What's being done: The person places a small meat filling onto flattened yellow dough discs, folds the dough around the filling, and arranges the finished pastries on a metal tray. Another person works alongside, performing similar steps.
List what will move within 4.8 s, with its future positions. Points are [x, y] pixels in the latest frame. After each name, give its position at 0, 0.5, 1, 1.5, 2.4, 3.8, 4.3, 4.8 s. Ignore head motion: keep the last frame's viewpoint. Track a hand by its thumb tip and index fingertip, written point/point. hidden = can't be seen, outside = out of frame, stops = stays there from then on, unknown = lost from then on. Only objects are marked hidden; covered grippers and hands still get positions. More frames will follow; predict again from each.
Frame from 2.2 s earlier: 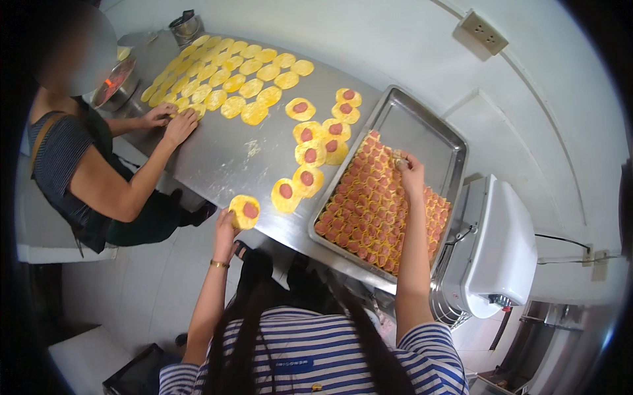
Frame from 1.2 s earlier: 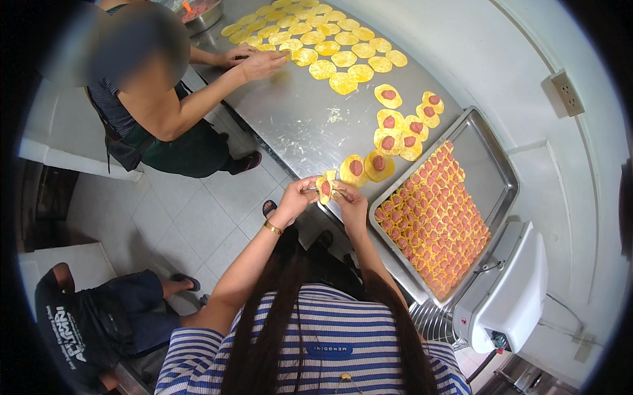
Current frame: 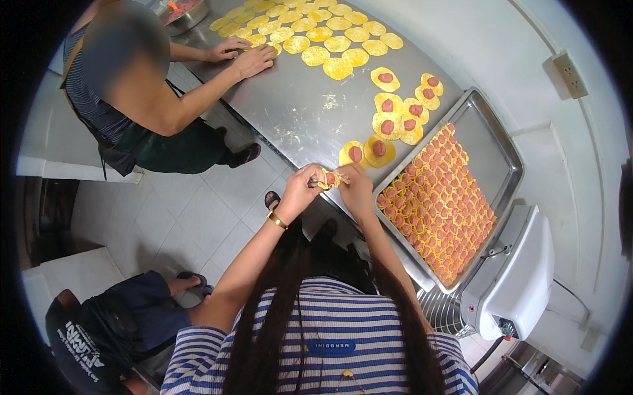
yellow dough wrapper with meat filling: [329, 179] [331, 186] [333, 187] [334, 187] [397, 159] [464, 163] [463, 161] [457, 159]
left hand: [324, 186]/[322, 176] [328, 195]/[329, 180] [334, 193]/[325, 184] [331, 193]/[324, 183] [320, 164]/[318, 161] [328, 162]/[323, 158] [327, 162]/[323, 158] [325, 158]/[321, 153]
right hand: [341, 182]/[338, 170] [342, 190]/[336, 177] [340, 188]/[334, 179] [343, 189]/[338, 179] [395, 165]/[400, 152] [464, 168]/[462, 163] [467, 167]/[458, 154] [460, 163]/[455, 156]

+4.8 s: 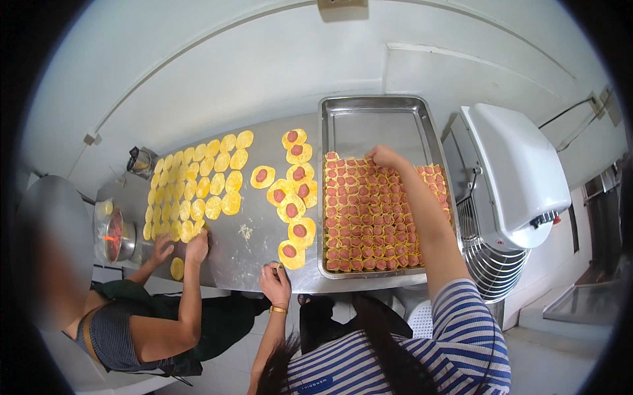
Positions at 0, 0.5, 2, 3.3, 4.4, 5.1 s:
yellow dough wrapper with meat filling: [291, 253] [291, 253] [291, 253] [281, 266] [277, 267] [291, 274]
left hand: [281, 267]/[276, 267] [283, 268]/[278, 268] [289, 268]/[282, 266] [272, 271]/[274, 265] [277, 272]/[274, 269] [293, 277]/[287, 277]
right hand: [374, 161]/[366, 160] [373, 159]/[370, 164] [376, 151]/[367, 153] [308, 244]/[299, 234] [290, 260]/[285, 252] [299, 271]/[292, 264]

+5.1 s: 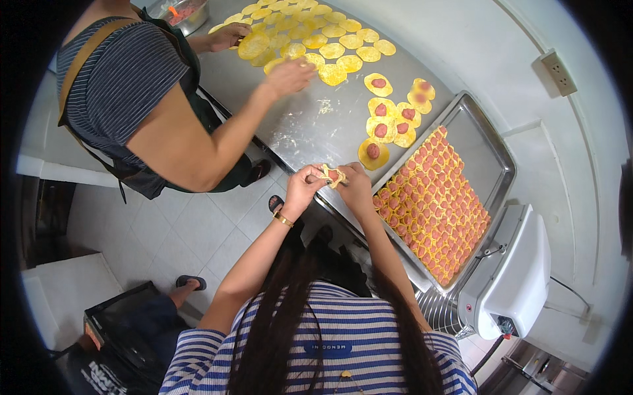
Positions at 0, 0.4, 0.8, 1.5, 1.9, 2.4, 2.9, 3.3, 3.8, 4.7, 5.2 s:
yellow dough wrapper with meat filling: [333, 176] [329, 182] [333, 180] [330, 178] [332, 176] [334, 173] [338, 174] [471, 171] [460, 174] [456, 168] [454, 168]
left hand: [324, 180]/[320, 175] [328, 189]/[323, 178] [332, 189]/[325, 178] [330, 186]/[322, 175] [329, 185]/[323, 174] [329, 181]/[325, 167] [317, 174]/[316, 164] [343, 157]/[338, 153] stops
right hand: [336, 180]/[337, 169] [337, 184]/[330, 173] [341, 182]/[333, 171] [335, 181]/[328, 170] [333, 176]/[329, 168] [343, 173]/[336, 162] [344, 176]/[336, 166] [469, 173]/[472, 168] [463, 176]/[460, 169] [459, 175]/[454, 165] [455, 171]/[453, 168]

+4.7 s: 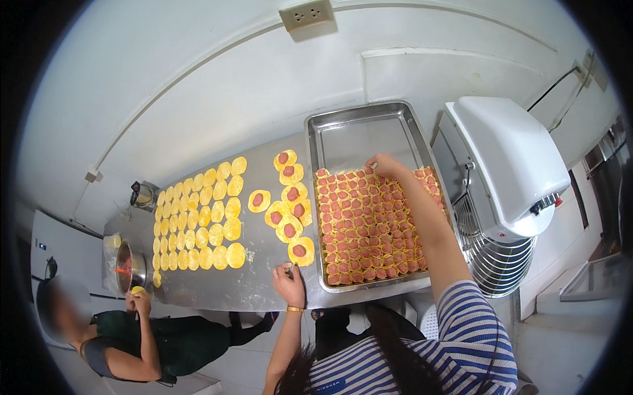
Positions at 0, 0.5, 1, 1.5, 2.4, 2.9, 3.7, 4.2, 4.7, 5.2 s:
yellow dough wrapper with meat filling: [301, 251] [301, 251] [301, 251] [301, 251] [295, 265] [296, 267] [296, 269] [296, 270] [294, 271] [286, 274]
left hand: [295, 266]/[289, 267] [297, 269]/[290, 269] [298, 269]/[292, 269] [299, 269]/[293, 268] [297, 275]/[293, 273] [293, 275]/[291, 272] [293, 281]/[291, 279] [291, 282]/[289, 281] [287, 285]/[286, 283] [280, 279]/[280, 274]
right hand: [378, 170]/[367, 169] [372, 171]/[369, 171] [376, 168]/[369, 164] [376, 172]/[369, 163] [380, 166]/[364, 165] [382, 162]/[371, 160] [384, 170]/[372, 169] [379, 173]/[369, 174] [371, 173]/[367, 170] [309, 254]/[301, 247]

